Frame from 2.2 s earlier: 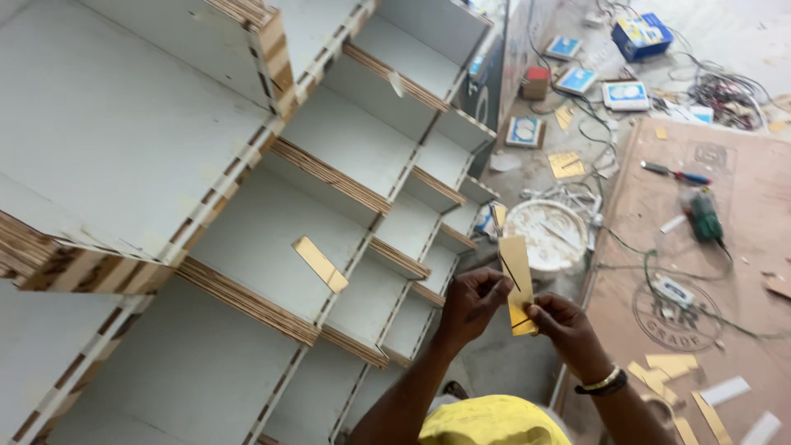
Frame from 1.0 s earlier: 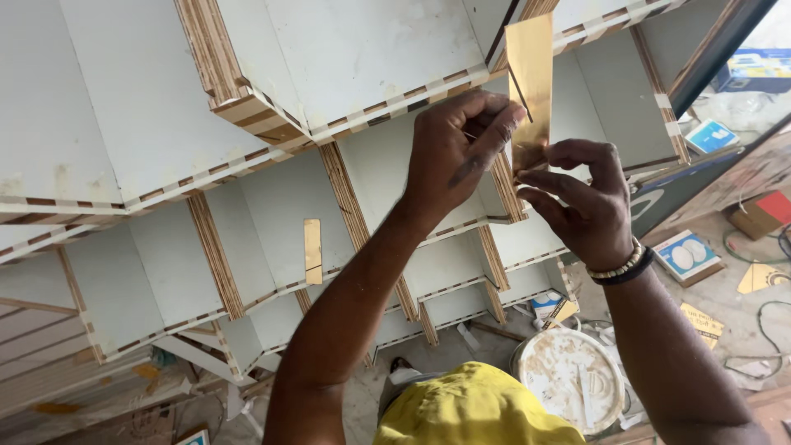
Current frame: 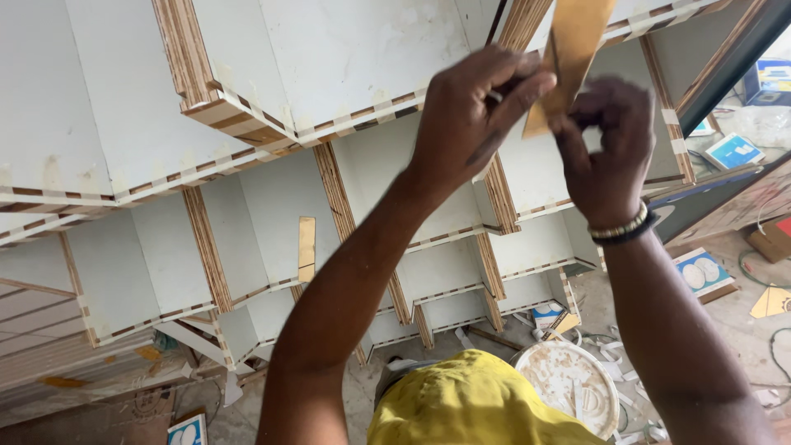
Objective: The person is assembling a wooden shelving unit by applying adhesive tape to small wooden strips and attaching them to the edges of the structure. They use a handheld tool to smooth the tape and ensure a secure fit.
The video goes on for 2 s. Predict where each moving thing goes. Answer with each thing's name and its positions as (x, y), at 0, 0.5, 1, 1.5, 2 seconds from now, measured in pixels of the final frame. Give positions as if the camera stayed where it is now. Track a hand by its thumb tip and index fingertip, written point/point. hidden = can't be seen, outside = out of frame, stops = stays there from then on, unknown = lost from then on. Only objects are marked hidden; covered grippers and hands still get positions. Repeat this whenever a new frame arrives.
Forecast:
gold mirror strip with black lines: (572, 56) (553, 48) (518, 55) (500, 67) (504, 61)
left hand: (547, 84)/(542, 72) (493, 75)/(488, 58) (490, 81)/(481, 76) (490, 81)/(481, 73) (491, 81)/(485, 80)
right hand: (556, 118)/(592, 96) (529, 63)/(541, 65) (518, 63)/(536, 63) (516, 66)/(526, 64) (518, 68)/(529, 66)

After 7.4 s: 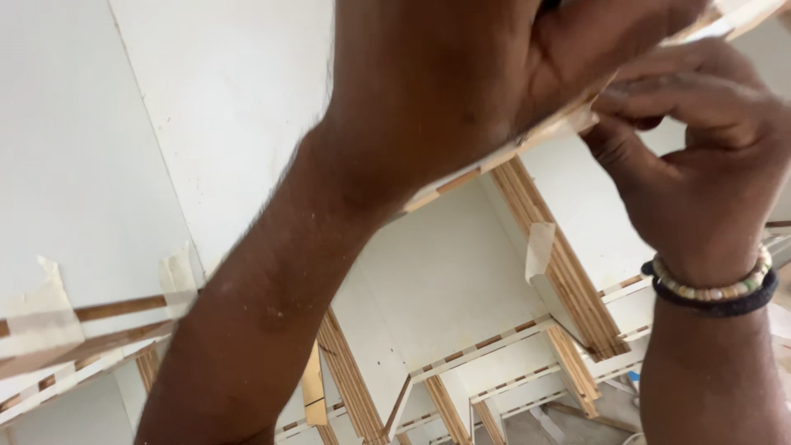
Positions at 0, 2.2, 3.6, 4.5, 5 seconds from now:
left hand: (657, 21)/outside (725, 58)/outside outside (598, 28)/outside unknown
right hand: (588, 124)/(609, 110) (580, 140)/(574, 117) (565, 138)/(571, 91) (504, 186)/(541, 143) (471, 351)/(465, 348)

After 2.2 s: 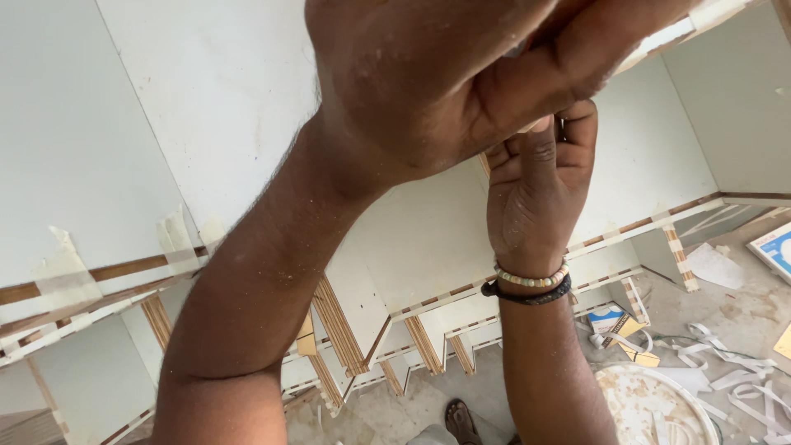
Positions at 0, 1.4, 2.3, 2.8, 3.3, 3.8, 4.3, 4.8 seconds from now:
gold mirror strip with black lines: hidden hidden (547, 82) (547, 90) (546, 99) hidden hidden hidden
left hand: (656, 86)/(715, 1) (654, 22)/outside (559, 37)/(534, 8) unknown
right hand: (550, 122)/(550, 95) (535, 121)/(549, 69) (476, 162)/(516, 120) (449, 295)/(443, 292) (442, 238)/(550, 169) (417, 232)/(495, 137) (468, 219)/(506, 149) (547, 105)/(527, 122)

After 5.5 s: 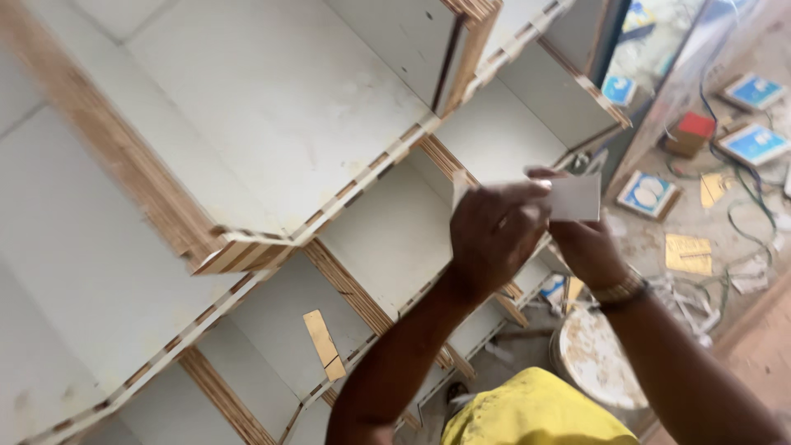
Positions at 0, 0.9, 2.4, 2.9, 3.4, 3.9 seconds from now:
gold mirror strip with black lines: (569, 199) outside outside outside outside outside
left hand: (544, 214)/(533, 219) (635, 441)/outside outside outside outside outside
right hand: (556, 204)/(540, 181) (656, 444)/outside outside outside outside outside

